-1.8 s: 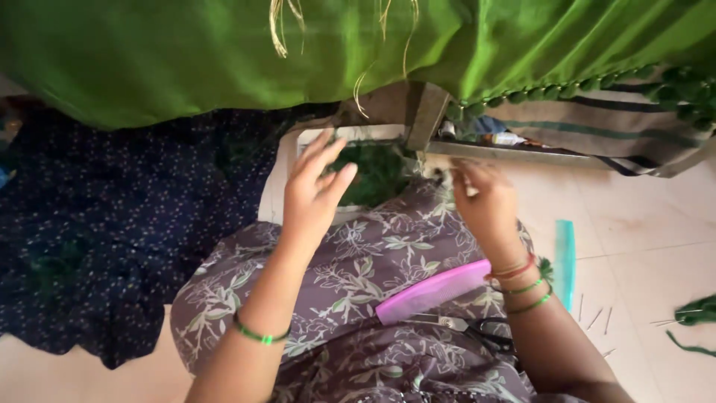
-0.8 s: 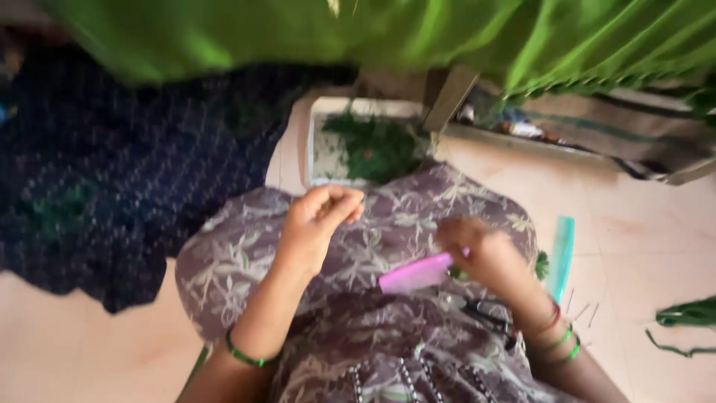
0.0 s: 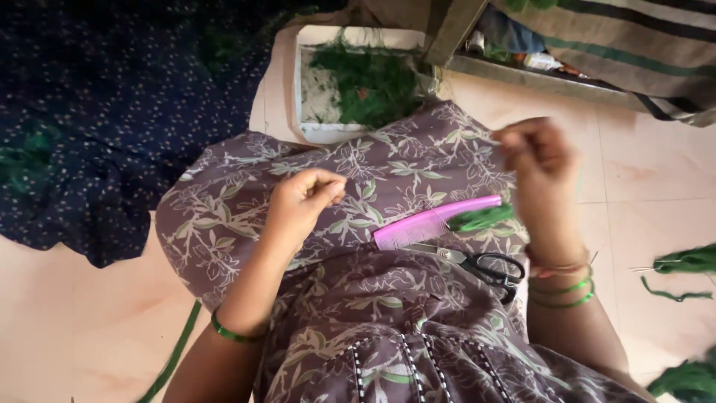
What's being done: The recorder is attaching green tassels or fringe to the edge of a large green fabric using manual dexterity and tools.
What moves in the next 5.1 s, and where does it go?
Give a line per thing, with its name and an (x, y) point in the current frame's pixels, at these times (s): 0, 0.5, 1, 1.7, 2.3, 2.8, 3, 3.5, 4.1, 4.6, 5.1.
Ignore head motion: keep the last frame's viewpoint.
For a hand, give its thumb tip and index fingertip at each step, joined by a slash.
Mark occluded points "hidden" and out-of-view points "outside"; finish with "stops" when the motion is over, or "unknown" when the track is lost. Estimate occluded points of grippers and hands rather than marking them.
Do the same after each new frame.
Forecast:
small green thread bundle with needle: (481, 218) (481, 218) (481, 218) (481, 218) (481, 218) (481, 218) (481, 218) (481, 218) (481, 218) (503, 227) (520, 230)
left hand: (340, 187)/(344, 183) (314, 207)/(316, 203) (318, 206)/(318, 201) (304, 188)/(305, 182) unknown
right hand: (507, 140)/(506, 140) (576, 179)/(569, 182) unknown

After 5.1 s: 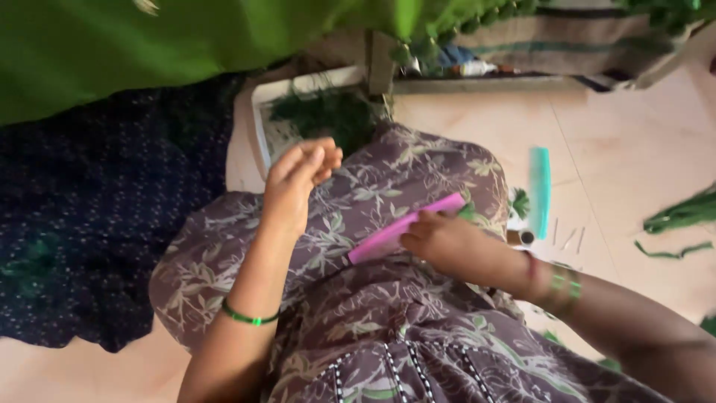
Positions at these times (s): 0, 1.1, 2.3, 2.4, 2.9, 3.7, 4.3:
pink comb: (403, 228) (403, 228) (538, 186) (587, 184) (469, 184) (471, 170) (432, 204)
small green thread bundle with needle: (461, 213) (420, 197) (530, 103) (540, 114) (449, 193) (443, 183) (443, 181)
left hand: (321, 150)/(331, 140) (371, 166)/(361, 158) (483, 112)/(491, 105) (486, 144)/(494, 137) (419, 219)/(425, 220) (414, 212)/(418, 211) (414, 215)/(419, 213)
right hand: (424, 247)/(408, 238) (462, 142)/(458, 142) (540, 212)/(542, 209) (568, 210)/(573, 213) (493, 214)/(502, 204) (491, 206)/(490, 195) (468, 224)/(462, 205)

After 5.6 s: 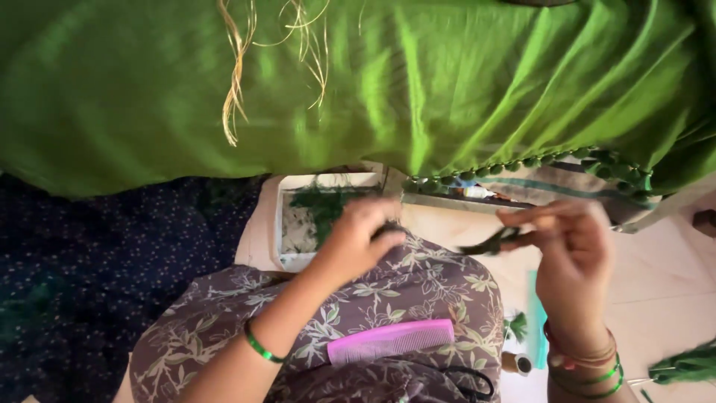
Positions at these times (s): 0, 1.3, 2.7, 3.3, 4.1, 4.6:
small green thread bundle with needle: (492, 242) (399, 232) (380, 244) (395, 238) (405, 222) (443, 177)
large green fabric with tassels: (347, 90) (361, 109) (351, 105) (357, 102) (357, 111) (353, 108)
left hand: (399, 231)/(393, 222) (404, 211)/(412, 215) (385, 200)/(399, 224) (405, 187)/(413, 213) (404, 188)/(413, 209) (401, 192)/(410, 212)
right hand: (544, 214)/(538, 213) (413, 218)/(416, 216) (400, 221)/(401, 215) (424, 200)/(425, 196) (453, 172)/(459, 174) (527, 132)/(540, 142)

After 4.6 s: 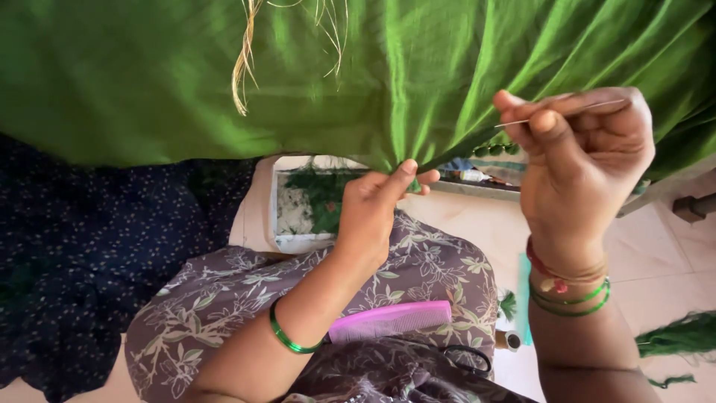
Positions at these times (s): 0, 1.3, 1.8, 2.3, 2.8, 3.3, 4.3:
pink comb: (390, 320) (390, 320) (393, 305) (434, 273) (496, 196) (478, 213) (390, 269)
small green thread bundle with needle: (456, 150) (416, 203) (407, 170) (411, 184) (412, 176) (403, 194) (409, 194)
large green fabric with tassels: (364, 78) (373, 103) (433, 136) (380, 91) (381, 71) (376, 69) (369, 72)
left hand: (410, 168)/(418, 189) (423, 173)/(407, 192) (423, 147)/(423, 146) (424, 165)/(428, 176) (417, 162)/(421, 172) (416, 166)/(416, 178) (409, 201)/(417, 201)
right hand: (549, 101)/(562, 112) (424, 202)/(413, 205) (403, 310)/(384, 291) (448, 290)/(421, 243) (487, 209)/(461, 195) (473, 209)/(448, 196) (451, 173)/(416, 160)

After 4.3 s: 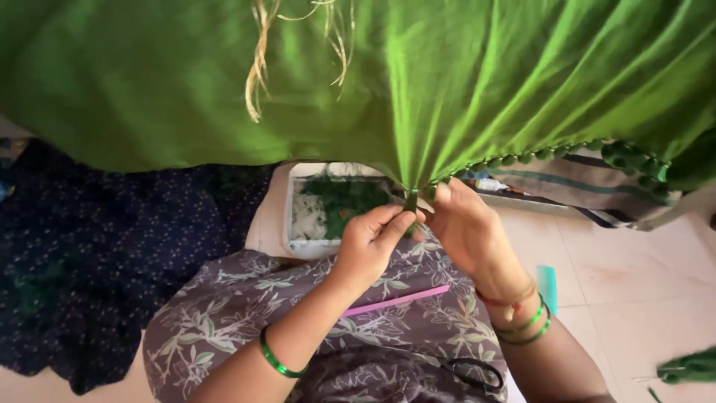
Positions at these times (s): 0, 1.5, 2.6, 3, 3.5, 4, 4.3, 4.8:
small green thread bundle with needle: (411, 210) (437, 234) (429, 210) (394, 201) (415, 226) (397, 203) (396, 218) (413, 221)
large green fabric with tassels: (369, 87) (364, 84) (371, 96) (352, 95) (367, 98) (359, 101) (348, 112) (363, 112)
left hand: (410, 217)/(419, 216) (413, 199)/(411, 199) (424, 197)/(427, 207) (400, 204)/(398, 195) (421, 205)/(427, 207) (413, 191)/(407, 190) (400, 193)/(394, 187) (418, 197)/(423, 199)
right hand: (451, 193)/(416, 178) (446, 277)/(432, 272) (423, 206)/(414, 212) (413, 180)/(400, 179) (424, 214)/(408, 218) (589, 360)/(563, 317) outside (441, 235)/(425, 245)

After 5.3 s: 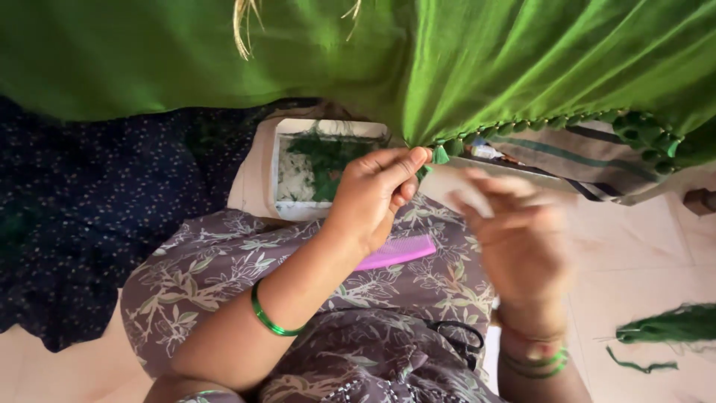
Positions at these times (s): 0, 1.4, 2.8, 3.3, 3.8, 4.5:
small green thread bundle with needle: (421, 175) (422, 175) (398, 180) (387, 165) (404, 166) (384, 161)
large green fabric with tassels: (375, 58) (386, 56) (398, 39) (388, 38) (386, 37) (386, 27)
left hand: (416, 155)/(428, 156) (423, 157)/(429, 168) (417, 157)/(420, 162) (409, 166)/(408, 157) (413, 168)/(418, 168) (401, 161)/(399, 153)
right hand: (535, 207)/(518, 212) (477, 207)/(473, 181) (429, 145)/(421, 128) (421, 143)/(402, 144) (431, 159)/(429, 146) (420, 144)/(400, 138)

